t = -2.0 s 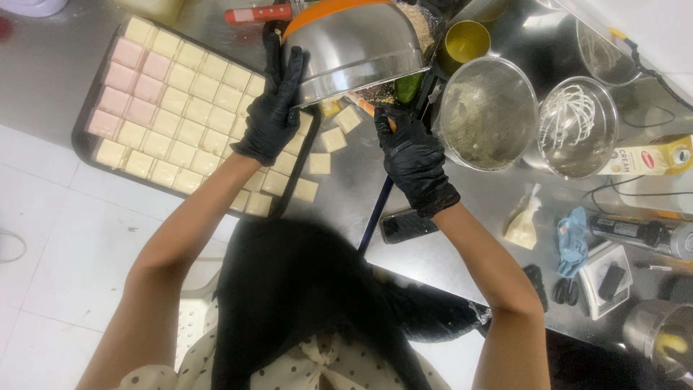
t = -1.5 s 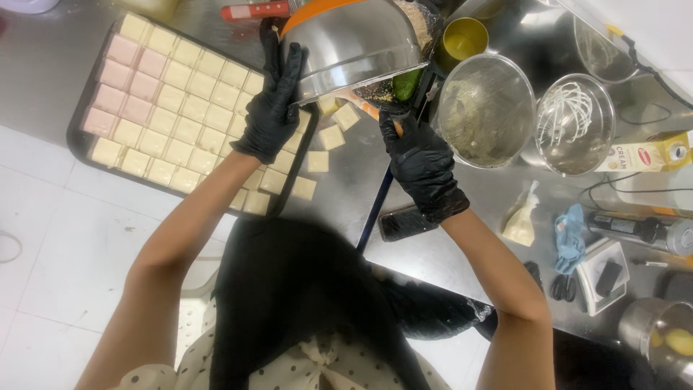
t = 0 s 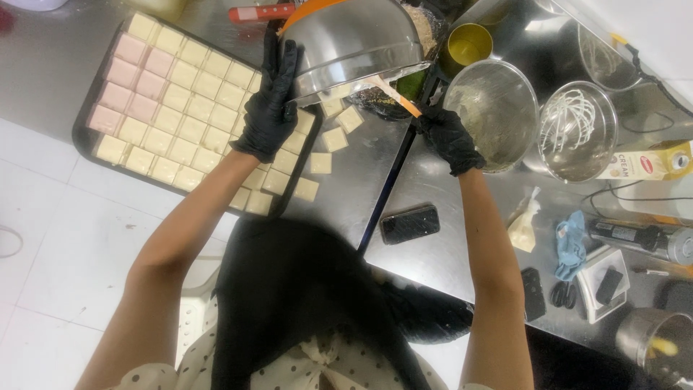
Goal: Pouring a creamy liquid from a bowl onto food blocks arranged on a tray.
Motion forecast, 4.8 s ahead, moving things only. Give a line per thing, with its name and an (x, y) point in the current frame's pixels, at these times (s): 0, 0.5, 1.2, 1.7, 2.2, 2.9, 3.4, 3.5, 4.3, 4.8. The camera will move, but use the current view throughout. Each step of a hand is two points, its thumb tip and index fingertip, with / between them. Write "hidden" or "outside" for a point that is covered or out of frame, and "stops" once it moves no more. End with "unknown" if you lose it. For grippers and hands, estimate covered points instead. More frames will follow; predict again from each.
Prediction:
large steel mixing bowl with orange base: (351, 46) (351, 45) (348, 42) (351, 42) (356, 37) (353, 40) (357, 40) (353, 41) (350, 32) (337, 18)
orange and white spatula: (400, 99) (397, 101) (378, 118) (385, 90) (364, 111) (365, 125) (365, 127) (366, 130) (375, 123) (370, 127)
left hand: (281, 90)/(294, 51) (282, 89)/(295, 52) (281, 87)/(282, 45) (289, 85)/(292, 45) (292, 91)/(298, 44) (291, 93)/(300, 46) (297, 77)/(294, 39) (295, 74)/(290, 34) (291, 78)/(289, 29) (268, 37)/outside
right hand: (417, 122)/(415, 116) (426, 125)/(422, 119) (404, 152)/(398, 136) (413, 135)/(403, 98) (384, 151)/(379, 115) (396, 170)/(387, 134) (393, 171)/(386, 136) (398, 173)/(390, 139) (414, 161)/(409, 137) (409, 182)/(399, 153)

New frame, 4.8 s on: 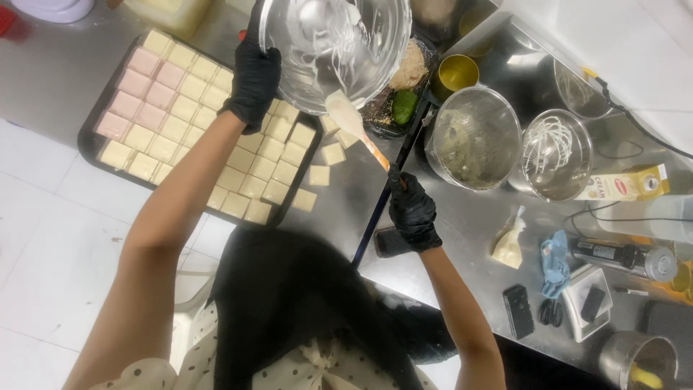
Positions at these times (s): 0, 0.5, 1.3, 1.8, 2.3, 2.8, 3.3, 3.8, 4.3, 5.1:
large steel mixing bowl with orange base: (336, 39) (325, 42) (339, 51) (350, 58) (362, 60) (373, 68) (379, 91) (381, 85) (375, 59) (378, 61)
orange and white spatula: (366, 140) (400, 134) (400, 104) (387, 100) (425, 38) (377, 86) (373, 109) (397, 104) (434, 75) (357, 154)
left hand: (271, 54)/(264, 8) (268, 58)/(270, 19) (276, 81)/(268, 19) (291, 92)/(280, 30) (294, 101)/(288, 39) (298, 100)/(300, 49) (300, 111)/(320, 68) (303, 107)/(324, 71) (293, 104)/(301, 57) (316, 98)/(307, 61)
right hand: (403, 193)/(393, 164) (420, 178)/(418, 164) (418, 150)/(426, 122) (425, 139)/(416, 117) (471, 94)/(455, 72) (458, 99)/(426, 78) (448, 104)/(421, 80) (471, 123)/(442, 92) (471, 139)/(471, 102) (383, 194)/(377, 186)

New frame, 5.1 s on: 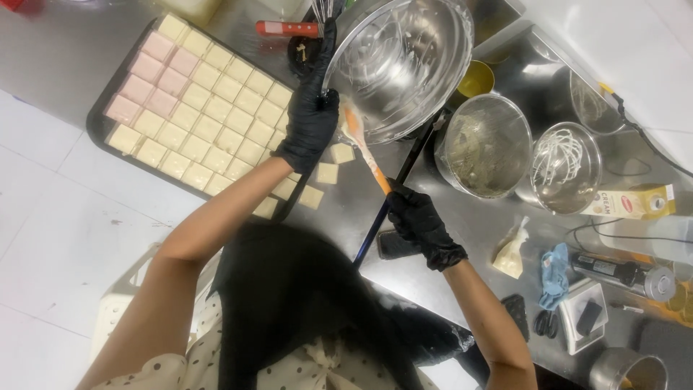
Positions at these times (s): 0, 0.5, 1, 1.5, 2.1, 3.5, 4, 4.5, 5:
large steel mixing bowl with orange base: (397, 63) (350, 39) (284, 30) (280, 37) (284, 35) (382, 40) (379, 52) (344, 46) (337, 46)
orange and white spatula: (367, 155) (371, 147) (383, 149) (379, 133) (387, 126) (415, 115) (383, 152) (380, 178) (369, 174)
left hand: (332, 96)/(326, 57) (286, 74)/(274, 23) (234, 59)/(207, 12) (227, 69)/(201, 22) (231, 63)/(205, 20) (311, 54)/(305, 8) (316, 70)/(314, 29) (289, 61)/(270, 24) (279, 60)/(257, 25)
right hand: (390, 197)/(384, 188) (401, 190)/(390, 178) (409, 175)/(405, 167) (407, 153)/(407, 155) (411, 143)/(420, 146) (444, 161)/(444, 139) (424, 185)/(415, 182) (412, 214)/(406, 203) (399, 217)/(395, 189)

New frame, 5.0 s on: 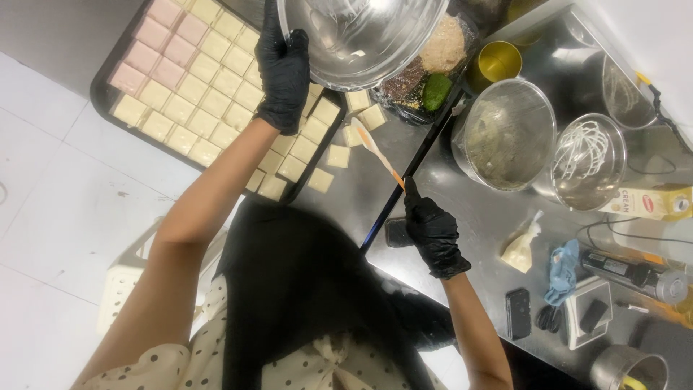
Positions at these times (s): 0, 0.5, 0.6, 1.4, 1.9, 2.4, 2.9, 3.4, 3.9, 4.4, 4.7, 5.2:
large steel mixing bowl with orange base: (363, 22) (349, 23) (351, 24) (393, 31) (413, 46) (340, 32) (312, 33) (286, 34) (333, 45) (360, 39) (355, 45) (219, 25)
orange and white spatula: (384, 161) (396, 163) (404, 163) (437, 144) (413, 157) (393, 181) (371, 173) (391, 179) (352, 145) (396, 128) (375, 154) (340, 164)
left hand: (299, 34)/outside (287, 37)/outside (288, 41)/outside (323, 46)/outside (341, 79)/(337, 32) (284, 51)/(264, 6) (259, 53)/(230, 12) (238, 61)/(206, 23) (270, 60)/(253, 9) (284, 65)/(271, 12) (280, 72)/(271, 21) (172, 44)/(123, 4)
right hand: (412, 208)/(410, 179) (419, 215)/(423, 188) (426, 214)/(430, 194) (458, 212)/(457, 199) (452, 200)/(447, 189) (432, 215)/(424, 204) (402, 218)/(398, 189) (419, 225)/(419, 206) (389, 208)/(380, 174) (429, 174)/(428, 154) (419, 186)/(408, 176) (366, 216)/(364, 196)

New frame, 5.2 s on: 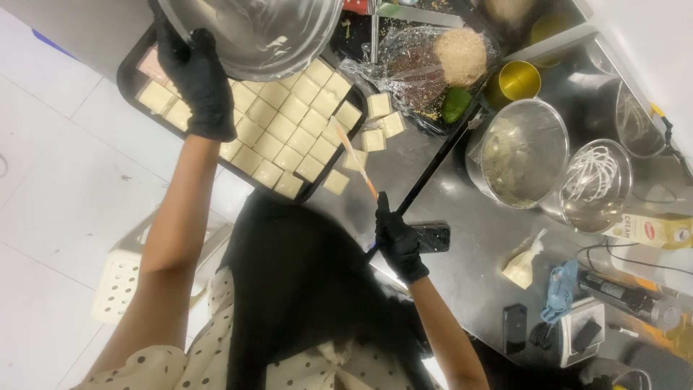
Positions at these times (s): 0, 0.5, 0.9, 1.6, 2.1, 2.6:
large steel mixing bowl with orange base: (254, 19) (268, 27) (358, 42) (342, 37) (381, 50) (375, 40)
orange and white spatula: (358, 166) (378, 160) (397, 104) (383, 139) (431, 131) (398, 148)
left hand: (207, 35)/outside (222, 65)/(188, 19) (284, 79)/(275, 26) (277, 56)/outside (300, 54)/outside (311, 65)/(310, 5)
right hand: (379, 219)/(380, 199) (393, 213)/(400, 193) (415, 157)/(420, 132) (414, 214)/(416, 185) (470, 175)/(471, 150) (440, 188)/(434, 176)

